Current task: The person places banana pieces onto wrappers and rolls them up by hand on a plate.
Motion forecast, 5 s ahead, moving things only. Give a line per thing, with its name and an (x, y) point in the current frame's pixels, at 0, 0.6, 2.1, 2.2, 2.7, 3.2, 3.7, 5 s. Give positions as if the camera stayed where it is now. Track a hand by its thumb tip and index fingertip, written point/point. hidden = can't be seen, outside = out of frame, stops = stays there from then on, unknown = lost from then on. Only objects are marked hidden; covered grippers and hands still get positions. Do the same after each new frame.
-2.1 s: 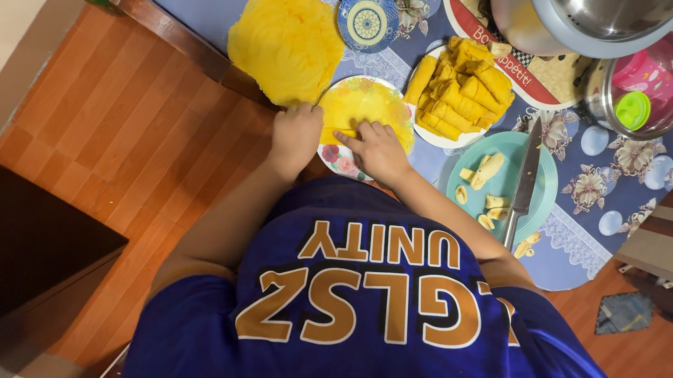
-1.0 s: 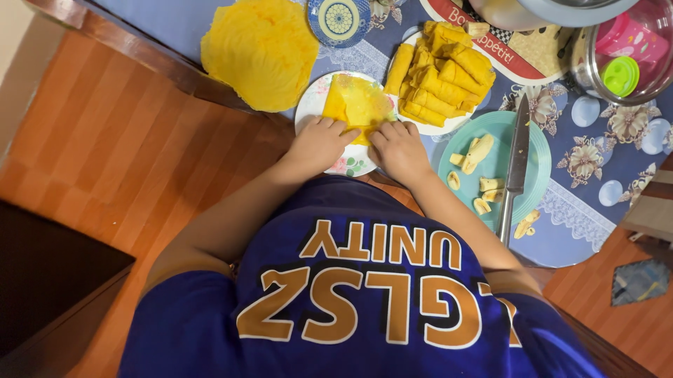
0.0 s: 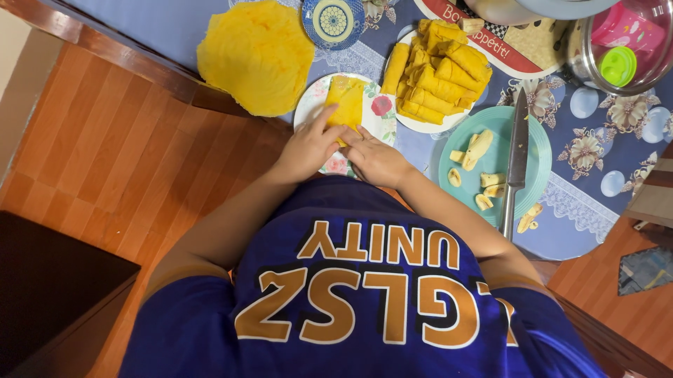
left hand: (334, 147)/(340, 127) (334, 149)/(341, 136) (331, 141)/(333, 132) (333, 135)/(334, 127) (335, 136)/(341, 121) (337, 139)/(340, 123) (337, 145)/(339, 120) (336, 103)/(334, 94)
right hand: (353, 162)/(347, 153) (356, 148)/(351, 138) (349, 146)/(345, 132) (349, 140)/(348, 125) (350, 131)/(348, 121) (359, 109)/(363, 107) (345, 144)/(344, 114) (349, 110)/(345, 93)

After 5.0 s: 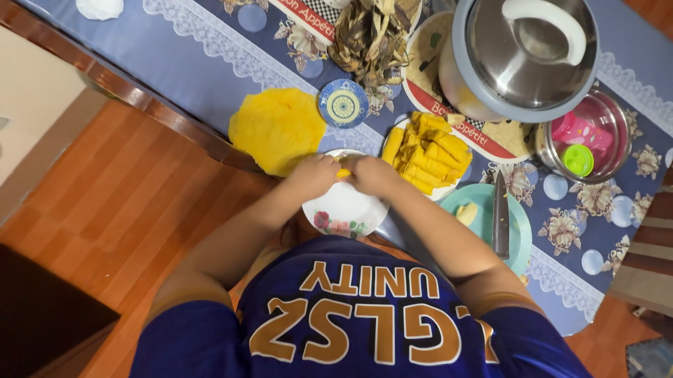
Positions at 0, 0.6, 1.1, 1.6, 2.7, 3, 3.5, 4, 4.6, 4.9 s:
yellow wrapper with banana filling: (343, 172) (358, 111) (358, 113) (358, 112) (345, 181) (342, 191) stops
left hand: (335, 174)/(334, 167) (351, 109)/(349, 100) (349, 116)/(348, 104) (352, 110)/(348, 99) (335, 202)/(339, 192) (330, 216)/(333, 206) (327, 215)/(335, 205) (335, 209)/(336, 200) (328, 203)/(335, 191) (331, 192)/(334, 185)
right hand: (347, 180)/(343, 166) (357, 110)/(361, 101) (355, 114)/(360, 104) (360, 116)/(359, 105) (351, 200)/(344, 186) (352, 209)/(351, 194) (347, 191)/(353, 190) (348, 211)/(347, 195) (344, 198)/(347, 191) (345, 194)/(345, 184)

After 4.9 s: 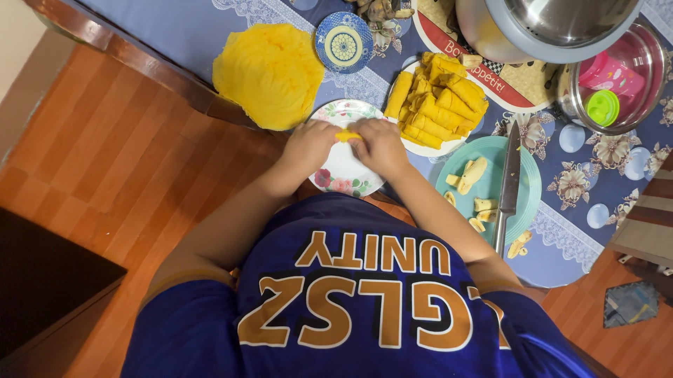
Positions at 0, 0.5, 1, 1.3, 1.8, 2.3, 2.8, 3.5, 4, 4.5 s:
yellow wrapper with banana filling: (345, 135) (346, 132) (345, 133) (344, 133) (348, 120) (377, 101) (399, 81) (409, 92) stops
round yellow wrapper: (268, 76) (268, 76) (268, 76) (268, 76) (268, 76) (268, 76) (268, 76) (274, 70) (303, 90) (334, 119)
left hand: (336, 139)/(339, 131) (338, 138)/(339, 127) (336, 134)/(338, 127) (336, 135)/(339, 126) (332, 126)/(341, 121) (367, 110)/(362, 98) (384, 102)/(375, 88) (297, 121)/(296, 112) (293, 93)/(290, 88) (297, 84)/(302, 79)
right hand: (351, 143)/(352, 131) (350, 135)/(345, 124) (353, 140)/(345, 123) (353, 137)/(344, 124) (371, 122)/(365, 114) (378, 138)/(378, 124) (382, 147)/(380, 137) (316, 140)/(314, 135) (329, 129)/(329, 118) (387, 110)/(374, 102)

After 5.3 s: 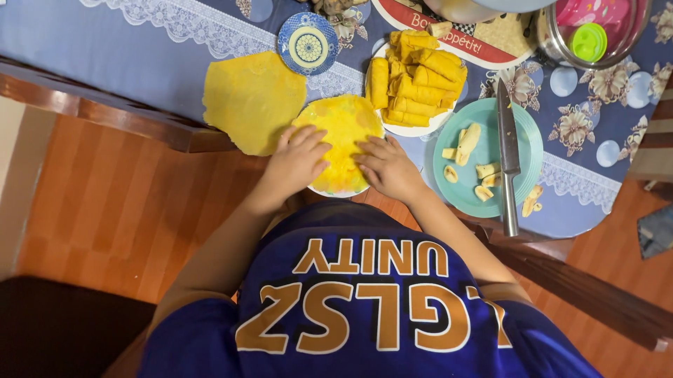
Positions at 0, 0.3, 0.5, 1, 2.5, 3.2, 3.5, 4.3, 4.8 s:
round yellow wrapper: (339, 142) (352, 139) (373, 136) (403, 148) (403, 148) (403, 148) (403, 148) (388, 140) (381, 136)
peeled banana slice: (466, 144) (466, 144) (466, 144) (466, 144) (457, 167) (388, 155) (378, 157) stops
long peeled banana piece: (472, 138) (472, 138) (472, 138) (472, 138) (470, 158) (517, 163) stops
left hand: (324, 164)/(327, 148) (326, 163)/(330, 147) (356, 175)/(363, 161) (424, 157)/(426, 151) (439, 155)/(427, 144) (369, 146)/(358, 139) (367, 153)/(359, 147) (361, 164)/(357, 162) (364, 159)/(358, 154)
right hand: (362, 170)/(354, 160) (364, 171)/(361, 158) (373, 177)/(371, 169) (432, 168)/(442, 152) (469, 163)/(470, 158) (383, 151)/(379, 139) (376, 155)/(374, 145) (381, 181)/(382, 160) (380, 152)/(386, 144)

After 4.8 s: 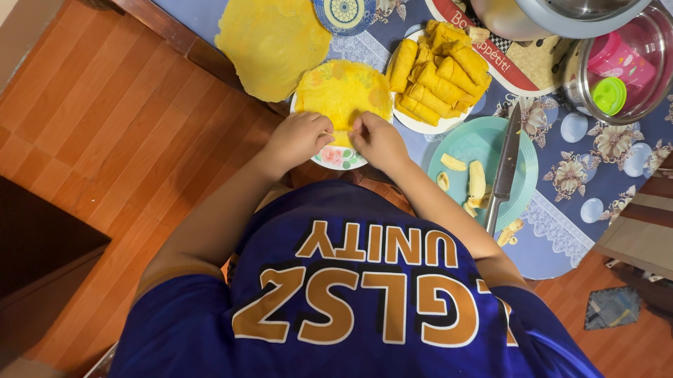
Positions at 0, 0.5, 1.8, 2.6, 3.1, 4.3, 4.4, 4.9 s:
left hand: (332, 139)/(327, 133) (324, 161)/(325, 147) (330, 141)/(335, 133) (309, 119)/(307, 102) (309, 118)/(302, 110) (334, 143)/(352, 133) stops
right hand: (351, 136)/(359, 130) (348, 171)/(349, 158) (346, 142)/(346, 131) (349, 139)/(338, 125) (347, 140)/(322, 130) (367, 144)/(371, 136) stops

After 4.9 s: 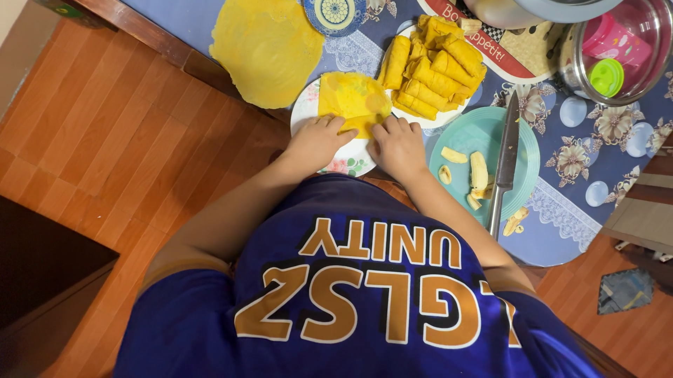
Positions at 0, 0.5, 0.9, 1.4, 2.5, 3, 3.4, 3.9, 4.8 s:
round yellow wrapper: (352, 103) (345, 100) (341, 97) (342, 103) (341, 105) (328, 106) (318, 109) (320, 102) (336, 105)
left hand: (339, 143)/(354, 132) (336, 141)/(348, 133) (335, 135)/(347, 120) (332, 141)/(343, 126) (338, 139)/(345, 124) (324, 149)/(338, 135) (318, 152)/(331, 141) (325, 140)/(332, 132) (321, 110)/(318, 111)
right hand: (372, 142)/(376, 133) (359, 140)/(357, 131) (351, 144)/(343, 128) (352, 141)/(354, 123) (360, 118)/(364, 110) (340, 121)/(350, 121) (335, 126)/(324, 108) (330, 144)/(327, 113) (351, 136)/(340, 116)

